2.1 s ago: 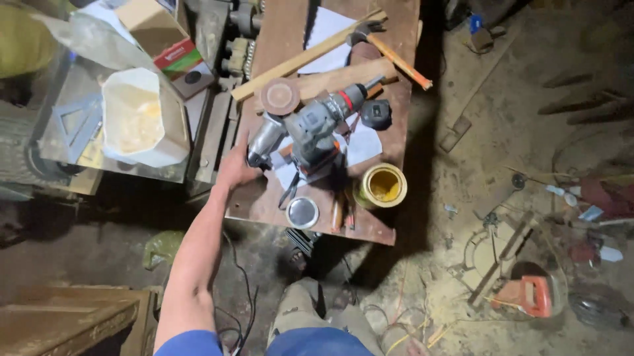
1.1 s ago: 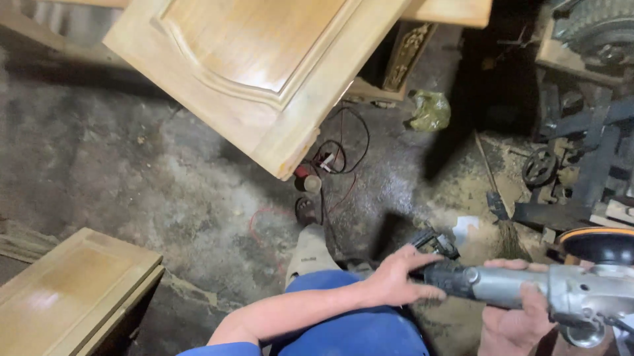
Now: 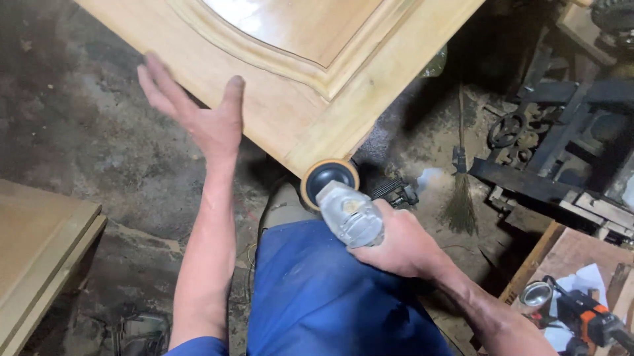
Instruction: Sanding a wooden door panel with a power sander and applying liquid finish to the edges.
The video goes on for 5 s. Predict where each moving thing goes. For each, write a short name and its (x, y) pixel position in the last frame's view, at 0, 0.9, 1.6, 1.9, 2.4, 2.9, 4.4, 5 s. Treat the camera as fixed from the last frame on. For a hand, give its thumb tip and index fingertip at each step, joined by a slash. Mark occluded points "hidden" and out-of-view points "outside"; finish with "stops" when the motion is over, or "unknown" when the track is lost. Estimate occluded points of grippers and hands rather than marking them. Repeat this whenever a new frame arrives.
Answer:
silver disc sander with orange pad: (352, 214) (346, 194) (371, 169) (353, 202) (371, 193) (395, 165) (467, 216) (564, 243)
left hand: (239, 77)/(153, 58) (225, 78)/(151, 67) (227, 79)/(154, 67) (226, 78)/(154, 68) (226, 78)/(154, 65) (227, 79)/(153, 66) (293, 178)/(277, 161) (472, 282)/(498, 252)
right hand: (352, 251)/(369, 221) (340, 229)/(360, 197) (353, 208)/(365, 200) (341, 233)/(359, 200) (353, 228)/(369, 196) (375, 197)/(383, 184) (441, 237)/(446, 229) (584, 251)/(558, 229)

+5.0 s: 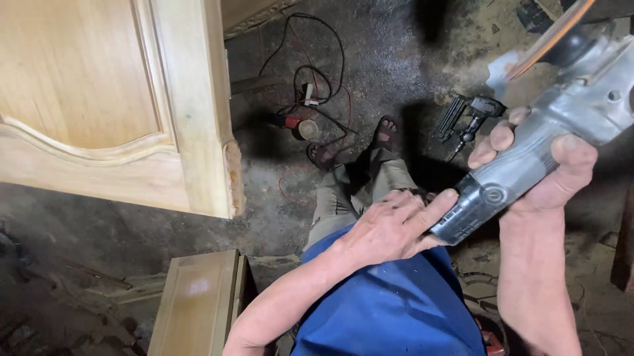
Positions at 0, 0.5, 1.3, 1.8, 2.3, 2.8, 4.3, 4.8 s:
silver disc sander with orange pad: (540, 138) (438, 142) (28, 85) (25, 17) hidden hidden hidden hidden
left hand: (443, 240)/(445, 196) (409, 250)/(397, 181) (55, 165)/outside (49, 105)/outside (190, 125)/(149, 92) (348, 198)/(341, 165) outside outside
right hand: (554, 146)/(512, 125) (430, 182)/(398, 149) (300, 208)/(311, 191) (248, 169)/(274, 138) (395, 216)/(405, 207) (588, 274)/(602, 272) unknown

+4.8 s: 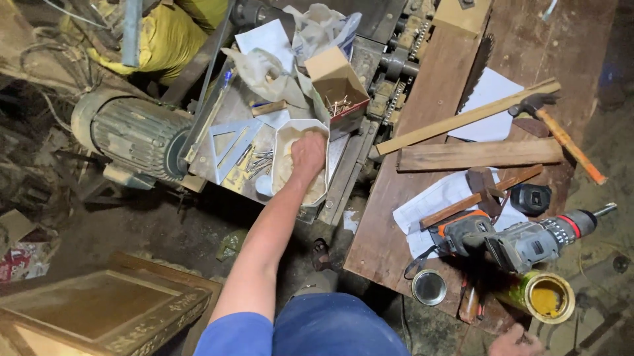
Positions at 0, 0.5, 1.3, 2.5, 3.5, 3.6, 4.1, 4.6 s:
small translucent squeeze bottle with thin nozzle: (265, 185) (265, 185) (270, 171) outside outside outside outside outside
left hand: (315, 146)/(318, 150) (276, 245)/(281, 253) outside outside outside outside outside outside
right hand: (530, 332)/(528, 339) (351, 289)/(347, 279) (271, 180)/(272, 165) outside outside outside outside outside

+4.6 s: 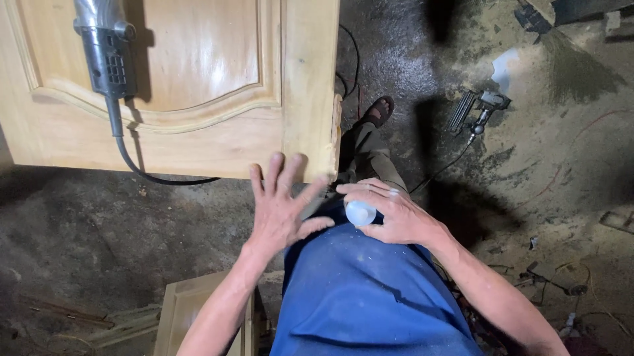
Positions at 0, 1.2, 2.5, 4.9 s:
small translucent squeeze bottle with thin nozzle: (361, 212) (349, 211) (410, 195) (582, 148)
left hand: (336, 220)/(330, 175) (336, 219)/(341, 161) (353, 230)/(336, 158) outside
right hand: (354, 225)/(343, 200) (344, 226)/(332, 198) (396, 208)/(400, 175) (589, 145)/(591, 143)

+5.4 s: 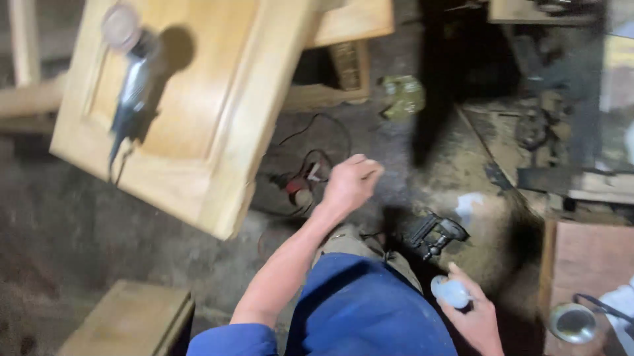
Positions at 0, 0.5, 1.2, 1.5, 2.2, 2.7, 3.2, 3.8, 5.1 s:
small translucent squeeze bottle with thin nozzle: (451, 292) (272, 240) (247, 237) (247, 236) (249, 228) (249, 232) (248, 233) (255, 222) (259, 217)
left hand: (376, 170)/(371, 182) (247, 198)/(246, 195) (232, 224)/(243, 201) (237, 219)/(247, 195) (240, 216)/(249, 189) (235, 218)/(240, 189) (233, 233)/(240, 199) (244, 224)/(252, 188) (236, 246)/(243, 209)
right hand: (441, 299)/(448, 276) (263, 251)/(258, 227) (242, 251)/(236, 226) (241, 249)/(234, 224) (244, 241)/(237, 216) (242, 244)/(237, 218) (243, 247)/(239, 221) (251, 235)/(246, 213) (254, 228)/(252, 208)

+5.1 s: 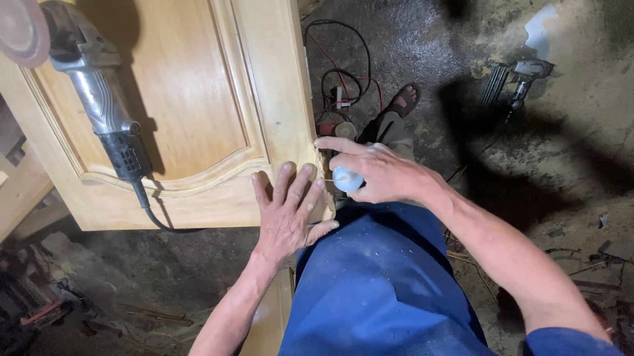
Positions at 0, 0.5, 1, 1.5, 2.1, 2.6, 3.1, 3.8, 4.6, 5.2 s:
small translucent squeeze bottle with thin nozzle: (348, 178) (356, 197) (376, 194) (393, 220) (406, 215) (425, 220) (431, 212) (433, 204) (262, 265) (302, 283)
left hand: (341, 224)/(325, 179) (349, 218)/(333, 170) (339, 238)/(339, 200) (344, 210)/(341, 148) (374, 211)/(377, 154) (367, 212)/(373, 155) (363, 250)/(385, 201) (396, 270)/(415, 216) (285, 259)/(247, 248) (323, 281)/(284, 278)
right hand: (349, 193)/(333, 172) (357, 208)/(342, 193) (371, 212)/(360, 184) (382, 236)/(380, 203) (399, 229)/(398, 201) (415, 232)/(417, 210) (418, 225)/(427, 194) (419, 215)/(429, 186) (317, 171)/(319, 146) (336, 211)/(310, 187)

